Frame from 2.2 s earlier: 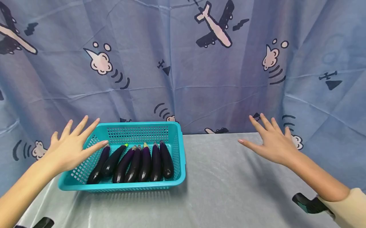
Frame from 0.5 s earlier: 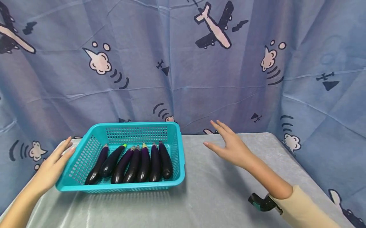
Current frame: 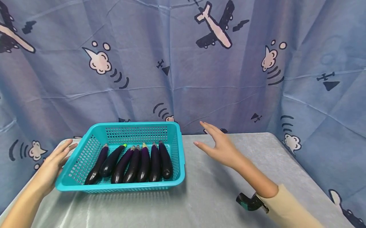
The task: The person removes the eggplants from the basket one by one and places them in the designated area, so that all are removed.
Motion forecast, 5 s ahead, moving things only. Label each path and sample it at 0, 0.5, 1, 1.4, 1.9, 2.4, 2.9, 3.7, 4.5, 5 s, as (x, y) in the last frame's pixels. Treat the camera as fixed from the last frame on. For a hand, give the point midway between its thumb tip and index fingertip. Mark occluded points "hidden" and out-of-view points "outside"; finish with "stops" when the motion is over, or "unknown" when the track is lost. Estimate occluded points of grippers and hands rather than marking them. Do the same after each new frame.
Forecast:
left hand: (79, 143) (81, 145) (86, 146) (84, 149) stops
right hand: (204, 132) (192, 132) (179, 134) (170, 135) (162, 135) (162, 137) (161, 140) (164, 140) (159, 150) (159, 153)

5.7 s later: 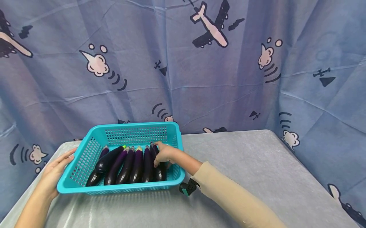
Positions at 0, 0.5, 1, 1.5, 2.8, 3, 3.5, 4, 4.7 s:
dark purple eggplant: (160, 163) (158, 161) (157, 158) (155, 155) (160, 149) (163, 148) (172, 148) (183, 148) (195, 148)
right hand: (160, 154) (160, 153) (159, 148) (158, 146) (164, 138) (168, 137) (178, 137) (189, 137) (200, 138)

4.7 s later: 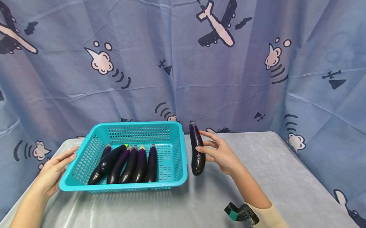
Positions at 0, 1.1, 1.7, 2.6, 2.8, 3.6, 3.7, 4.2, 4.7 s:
dark purple eggplant: (198, 149) (205, 151) (205, 153) (205, 159) (206, 160) (204, 162) (204, 162) (203, 165) (203, 165)
right hand: (204, 138) (209, 141) (210, 145) (210, 151) (209, 152) (209, 154) (209, 154) (212, 151) (211, 145)

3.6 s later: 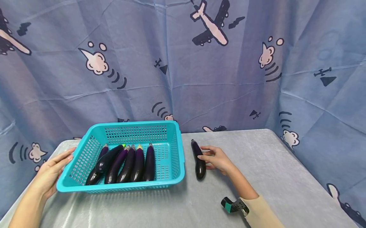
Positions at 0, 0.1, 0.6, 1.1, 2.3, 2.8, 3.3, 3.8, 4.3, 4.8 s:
right hand: (206, 152) (206, 152) (208, 149) (207, 143) (194, 134) (188, 131) (179, 130) (171, 131) (165, 131) (162, 134)

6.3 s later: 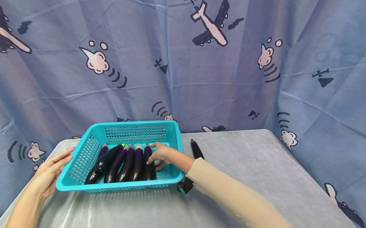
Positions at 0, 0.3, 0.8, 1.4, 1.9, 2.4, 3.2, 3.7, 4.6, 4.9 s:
dark purple eggplant: (150, 163) (150, 163) (150, 163) (149, 163) (148, 163) (148, 163) (147, 162) (147, 160) (150, 157) (152, 154)
right hand: (154, 155) (154, 155) (155, 157) (153, 155) (152, 156) (152, 157) (151, 153) (151, 151) (154, 148) (155, 144)

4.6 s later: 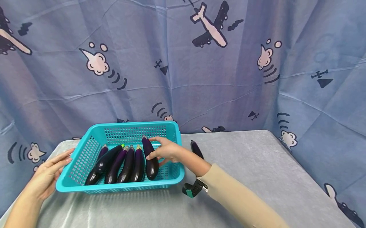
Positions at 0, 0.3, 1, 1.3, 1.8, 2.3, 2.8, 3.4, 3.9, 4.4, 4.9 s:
dark purple eggplant: (150, 158) (152, 155) (154, 148) (157, 148) (163, 148) (172, 148) (182, 149) (193, 149) (201, 149) (208, 148) (210, 149)
right hand: (154, 149) (155, 145) (159, 138) (161, 137) (169, 136) (177, 136) (187, 138) (200, 139) (208, 138) (214, 138) (216, 139)

